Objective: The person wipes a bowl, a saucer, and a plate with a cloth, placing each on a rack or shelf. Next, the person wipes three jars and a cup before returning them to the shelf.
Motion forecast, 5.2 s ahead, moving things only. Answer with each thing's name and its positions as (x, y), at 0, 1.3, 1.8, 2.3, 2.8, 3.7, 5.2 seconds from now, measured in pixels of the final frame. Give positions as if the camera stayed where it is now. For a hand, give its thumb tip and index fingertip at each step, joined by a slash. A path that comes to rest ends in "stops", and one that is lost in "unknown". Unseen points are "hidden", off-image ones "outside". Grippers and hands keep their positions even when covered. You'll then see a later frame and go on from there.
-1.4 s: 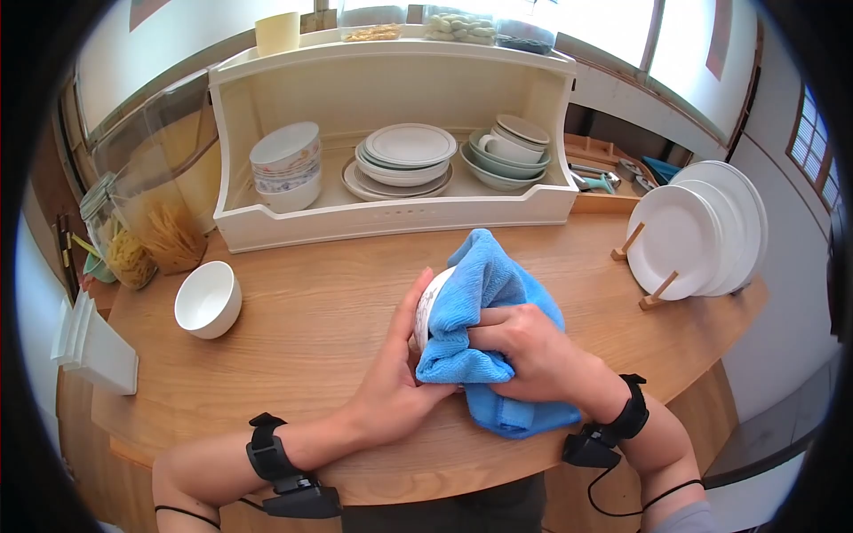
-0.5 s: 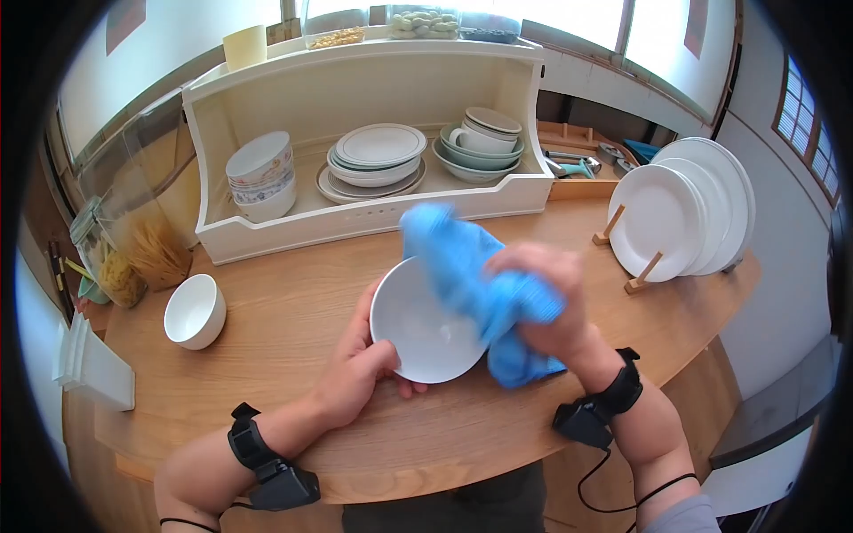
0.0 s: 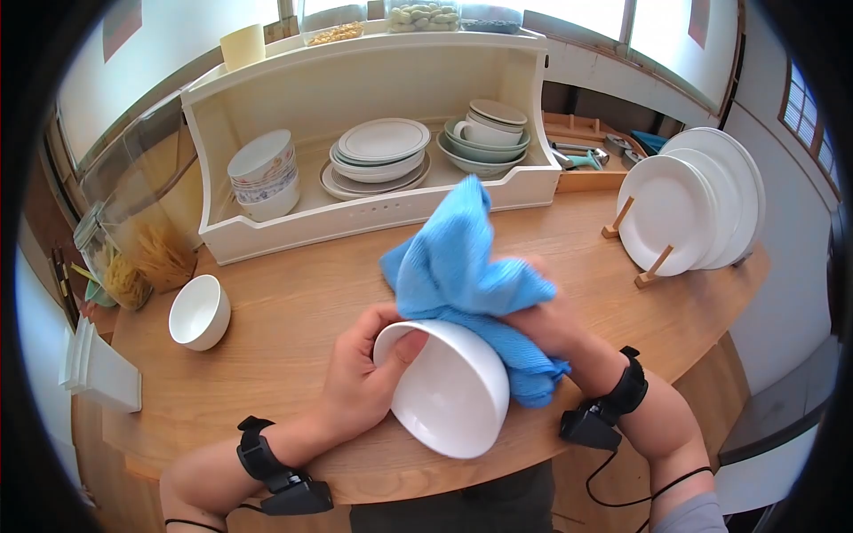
blue cloth: (469, 280) (465, 381) (464, 387) (464, 385) (467, 388) (502, 295) (460, 266)
white bowl with faint pattern: (444, 386) (260, 279) (170, 291) (180, 304) stops
white bowl with orange and red pattern: (261, 156) (261, 156) (261, 156) (261, 156) (262, 160) (396, 270) (400, 277)
left hand: (416, 336)/(418, 320) (253, 254)/(256, 240) (161, 275)/(160, 279) (178, 274)/(163, 282) (245, 162)/(230, 181) (369, 239)/(370, 240) (426, 340)/(387, 239)
right hand: (471, 310)/(455, 277) (455, 336)/(440, 325) (456, 334)/(442, 319) (458, 333)/(445, 322) (459, 334)/(441, 319) (504, 247)/(496, 251) (442, 324)/(414, 280)

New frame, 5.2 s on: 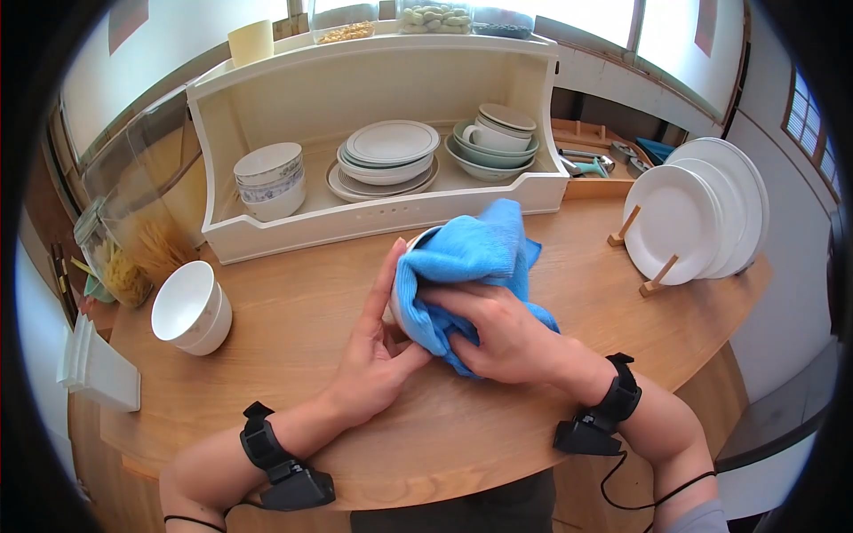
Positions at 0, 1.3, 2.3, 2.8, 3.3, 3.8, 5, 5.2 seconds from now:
blue cloth: (473, 273) (514, 241) (478, 295) (479, 314) (480, 328) (476, 330) (480, 322) (504, 296)
white bowl with orange and red pattern: (411, 282) (455, 361) (445, 384) (343, 302) (170, 276) (186, 296) hidden hidden
white bowl with gray floral pattern: (268, 165) (268, 165) (268, 165) (268, 165) (268, 165) (268, 165) (278, 130) (329, 162)
left hand: (437, 347)/(399, 244) (428, 323)/(441, 308) (428, 326)/(423, 312) (297, 254)/(294, 254) (146, 248)/(142, 255) (164, 271)/(155, 281) (248, 109)/(241, 113) (300, 130)/(300, 136)
right hand: (453, 331)/(427, 286) (521, 259)/(511, 241) (482, 304)/(471, 282) (482, 305)/(464, 283) (477, 313)/(461, 297) (473, 318)/(458, 300) (479, 300)/(463, 281) (504, 267)/(488, 251)

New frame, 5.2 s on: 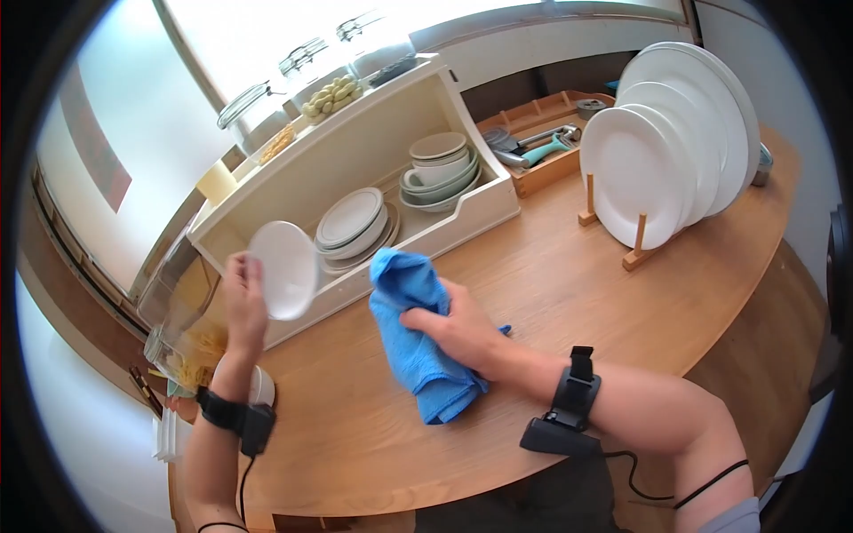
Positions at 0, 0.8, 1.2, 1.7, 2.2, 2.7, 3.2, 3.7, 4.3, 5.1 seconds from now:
blue cloth: (420, 336) (434, 306) (385, 318) (390, 341) (387, 354) (433, 274) (407, 322) (429, 343) (434, 360) (413, 379)
white bowl with gray floral pattern: (283, 270) (389, 349) (374, 355) (381, 363) (388, 371) (396, 379) (411, 421) (371, 364) (361, 366) (282, 357)
left hand: (254, 259)/(259, 259) (370, 390)/(372, 330) (385, 389)/(353, 322) (384, 379)/(368, 319) (397, 396)/(365, 326) (367, 378)/(366, 333) (381, 384)/(370, 378) (343, 347)/(366, 351) (341, 354)/(369, 355) (281, 353)/(295, 355)
right hand: (405, 314)/(400, 302) (420, 284)/(423, 279) (392, 344)/(382, 311) (426, 386)/(390, 373) (418, 385)/(382, 376) (452, 273)/(443, 259) (400, 363)/(403, 344) (416, 341)/(402, 326) (408, 353)/(411, 338) (399, 378)/(392, 353)

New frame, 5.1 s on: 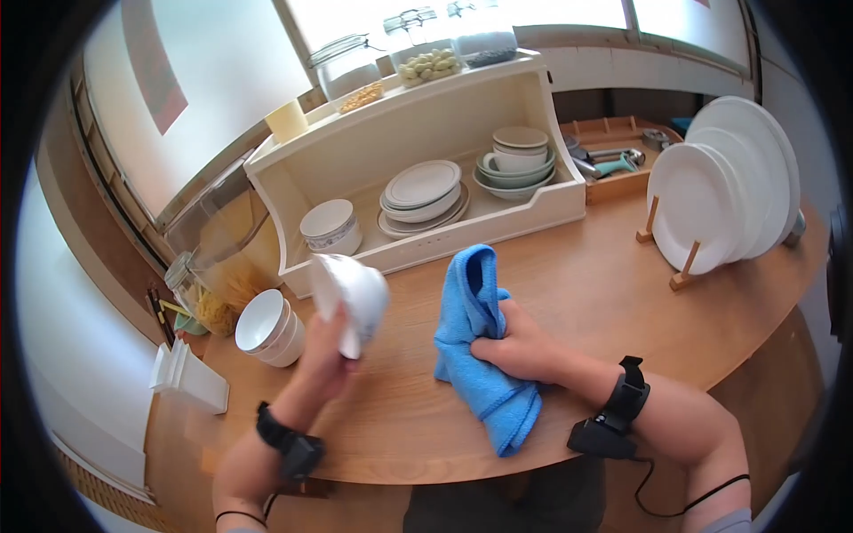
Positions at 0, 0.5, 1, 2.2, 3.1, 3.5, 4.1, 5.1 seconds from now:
blue cloth: (482, 346) (476, 358) (481, 357) (492, 323) (531, 276) (491, 284) (469, 309) (496, 271)
white bowl with gray floral pattern: (349, 301) (248, 306) (258, 319) hidden (258, 320) stops
white bowl with blue-gray patterned rim: (328, 220) (328, 220) (328, 220) (348, 194) (459, 317) (443, 317) (442, 303) (469, 376)
left hand: (340, 299)/(351, 305) (235, 300)/(235, 313) (248, 289)/(228, 302) (319, 176)/(315, 180) (434, 353)/(437, 295) (444, 357)/(410, 281) (468, 363)/(438, 290) (437, 343)/(449, 321)
right hand: (471, 342)/(464, 318) (470, 344)/(462, 335) (469, 346)/(461, 336) (491, 303)/(482, 296) (526, 260)/(522, 256) (481, 304)/(484, 288) (494, 334)/(469, 312) (486, 297)/(478, 277)

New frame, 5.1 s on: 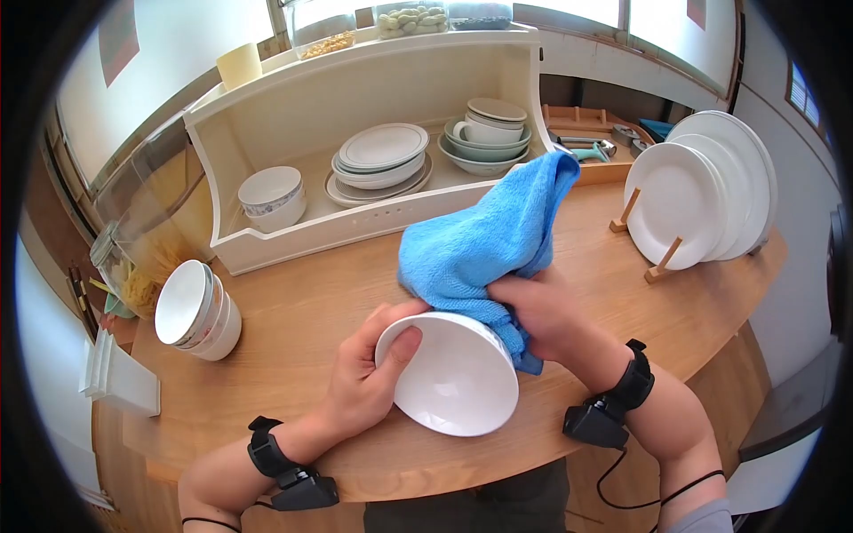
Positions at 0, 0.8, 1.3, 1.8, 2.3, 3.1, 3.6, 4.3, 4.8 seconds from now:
blue cloth: (486, 251) (473, 264) (473, 295) (460, 303) (457, 305) (439, 306) (457, 297) (493, 292) (514, 249)
white bowl with blue-gray patterned rim: (448, 373) (437, 370) (335, 293) (162, 280) (180, 300) hidden hidden (176, 299) (176, 299)
white bowl with blue floral band: (271, 192) (271, 192) (271, 192) (271, 192) (271, 192) (275, 190) (282, 155) (410, 289) (390, 278)
left hand: (415, 337)/(426, 309) (404, 317)/(413, 303) (300, 271)/(307, 269) (139, 258)/(133, 268) (167, 283)/(154, 289) (242, 199)/(240, 199) (244, 144)/(247, 130) (380, 279)/(388, 269) (360, 310)/(389, 270)
right hand: (476, 281)/(462, 256) (467, 296)/(453, 273) (469, 312)/(451, 274) (461, 313)/(449, 302) (466, 311)/(454, 305) (445, 313)/(437, 298) (462, 309)/(444, 291) (469, 268)/(453, 270) (536, 199)/(526, 203)

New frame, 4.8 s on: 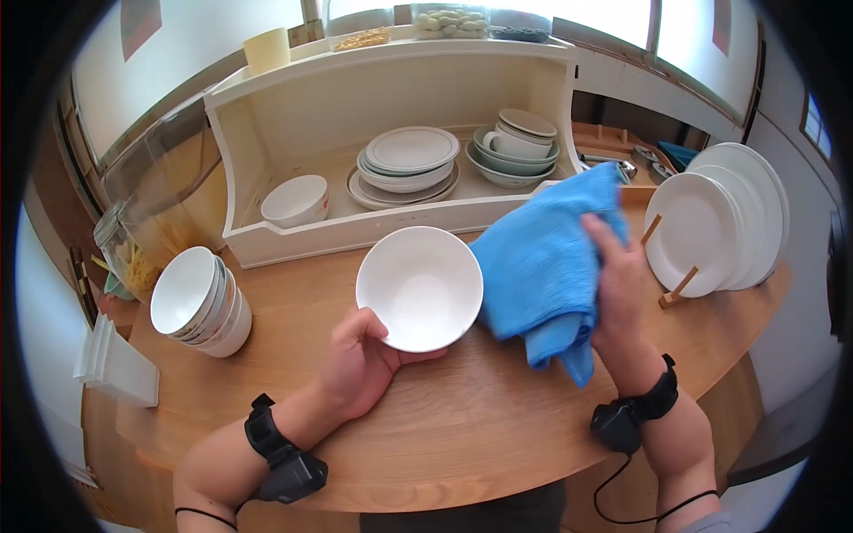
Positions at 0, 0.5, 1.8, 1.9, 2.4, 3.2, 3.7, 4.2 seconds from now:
blue cloth: (549, 270) (465, 267) (559, 240) (547, 261) (498, 283) (511, 303) (514, 315) (493, 334)
white bowl with blue floral band: (420, 289) (424, 334) (438, 321) (448, 343) (477, 409) (439, 363) (442, 378) (211, 292)
left hand: (391, 321)/(419, 280) (442, 355)/(427, 284) (398, 324)/(400, 282) (413, 319)/(417, 293) (444, 358)/(428, 346) (415, 324)/(418, 303) (428, 340)/(432, 320) (185, 237)/(193, 243)
right hand: (577, 223)/(563, 225) (475, 339)/(453, 283) (568, 262)/(561, 232) (549, 279)/(540, 245) (484, 338)/(473, 325) (474, 349)/(468, 318) (489, 339)/(478, 302) (495, 339)/(478, 309)

